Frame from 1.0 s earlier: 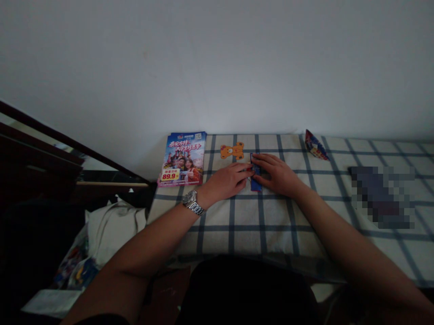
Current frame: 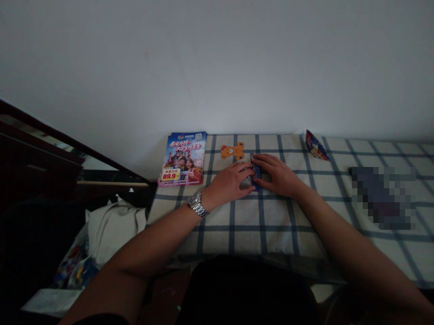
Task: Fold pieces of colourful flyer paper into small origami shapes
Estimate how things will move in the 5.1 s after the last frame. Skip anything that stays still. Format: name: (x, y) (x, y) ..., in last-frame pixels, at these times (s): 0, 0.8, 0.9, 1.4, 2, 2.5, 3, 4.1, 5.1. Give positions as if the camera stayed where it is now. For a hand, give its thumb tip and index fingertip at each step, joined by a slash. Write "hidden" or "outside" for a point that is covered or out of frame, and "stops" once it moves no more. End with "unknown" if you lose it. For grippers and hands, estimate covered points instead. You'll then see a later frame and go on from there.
left hand: (254, 187)/(256, 174) (247, 181)/(255, 175) stops
right hand: (255, 180)/(250, 161) (255, 180)/(249, 161) (255, 180)/(249, 161) (255, 180)/(250, 161) (255, 180)/(251, 161) (255, 180)/(250, 162) (255, 180)/(250, 162) (256, 180)/(250, 162) (261, 168)/(256, 166)

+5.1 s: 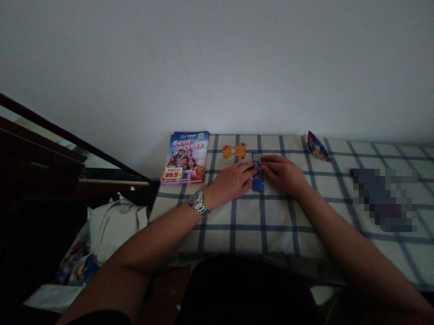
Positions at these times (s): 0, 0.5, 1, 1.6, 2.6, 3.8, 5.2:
right hand: (263, 168)/(257, 166) (264, 168)/(258, 167) (264, 165)/(261, 162) (262, 158)/(263, 160) (262, 157)/(263, 158) (264, 188)/(260, 174) (266, 180)/(261, 174)

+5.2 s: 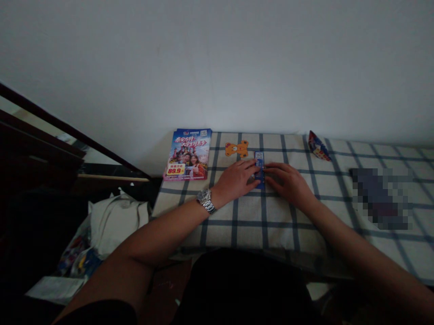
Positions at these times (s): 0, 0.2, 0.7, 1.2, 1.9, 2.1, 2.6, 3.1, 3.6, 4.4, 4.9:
left hand: (259, 181)/(260, 170) (259, 182)/(261, 170) (258, 181)/(261, 169) (258, 177)/(261, 170) (257, 177)/(261, 169) (258, 178)/(261, 170) (259, 180)/(260, 171) (256, 176)/(257, 168) (254, 177)/(259, 170) stops
right hand: (267, 178)/(262, 172) (266, 170)/(265, 170) (264, 167)/(265, 167) (264, 183)/(262, 169) (265, 180)/(262, 170) (266, 169)/(260, 163) (265, 168)/(258, 163) (264, 170)/(256, 166) (265, 169)/(258, 165) (268, 162)/(261, 163) (267, 165)/(261, 161)

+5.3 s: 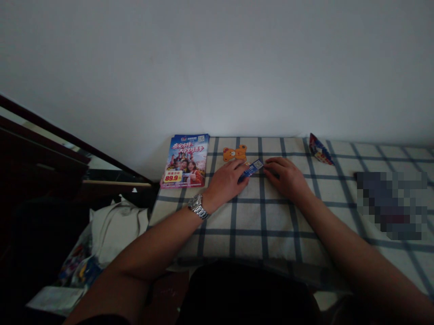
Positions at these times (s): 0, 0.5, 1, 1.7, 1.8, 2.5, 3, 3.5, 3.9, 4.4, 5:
blue folded flyer paper: (251, 171) (252, 169) (256, 168) (255, 164) (255, 163) (260, 163) (259, 165) (258, 164) (257, 168) (256, 169) (255, 171)
left hand: (247, 178)/(250, 166) (248, 176)/(251, 168) (247, 174)/(250, 172) (245, 170)/(248, 170) (246, 170)/(249, 169) (250, 177)/(254, 176) (250, 176)/(252, 170) (250, 175)/(254, 169) (248, 176)/(251, 175) stops
right hand: (265, 171)/(262, 169) (263, 172)/(261, 165) (263, 171)/(262, 163) (258, 180)/(252, 170) (259, 180)/(252, 169) (261, 177)/(255, 172) (260, 178)/(255, 175) (259, 179)/(251, 172) (256, 181)/(254, 181) (258, 181)/(253, 178) (261, 180)/(256, 176)

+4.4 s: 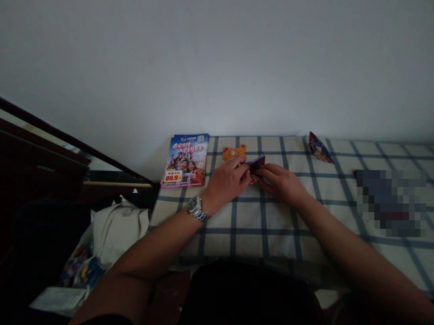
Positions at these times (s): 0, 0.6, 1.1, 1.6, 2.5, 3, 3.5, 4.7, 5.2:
left hand: (248, 171)/(248, 171) (252, 174)/(248, 174) (254, 177)/(251, 177) (252, 175)/(245, 179) (252, 177)/(254, 173) (248, 177)/(251, 175) (244, 172)/(250, 163) (245, 178)/(254, 168) (248, 182)/(255, 169)
right hand: (258, 180)/(253, 177) (261, 179)/(256, 176) (260, 181)/(252, 177) (262, 180)/(253, 176) (266, 177)/(257, 174) (267, 177)/(258, 174) (268, 176)/(258, 170) (267, 172)/(263, 171) (267, 173)/(262, 171)

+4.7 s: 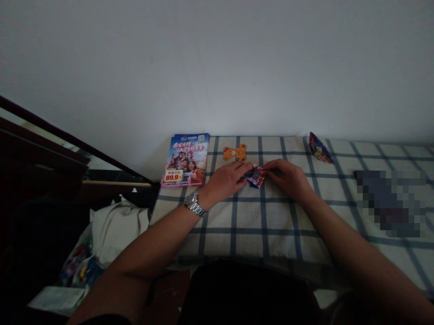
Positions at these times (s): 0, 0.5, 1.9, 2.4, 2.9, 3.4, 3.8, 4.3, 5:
left hand: (245, 178)/(254, 168) (248, 182)/(255, 168) (249, 177)/(250, 165) (256, 189)/(254, 165) (258, 187)/(257, 167) (255, 183)/(256, 172) (255, 181)/(254, 173) stops
right hand: (267, 172)/(263, 171) (267, 173)/(262, 171) (261, 178)/(259, 178) (264, 173)/(261, 175) (264, 172)/(267, 174) (265, 175)/(265, 176) (263, 174)/(261, 168) (261, 176)/(257, 166) (257, 178)/(254, 167)

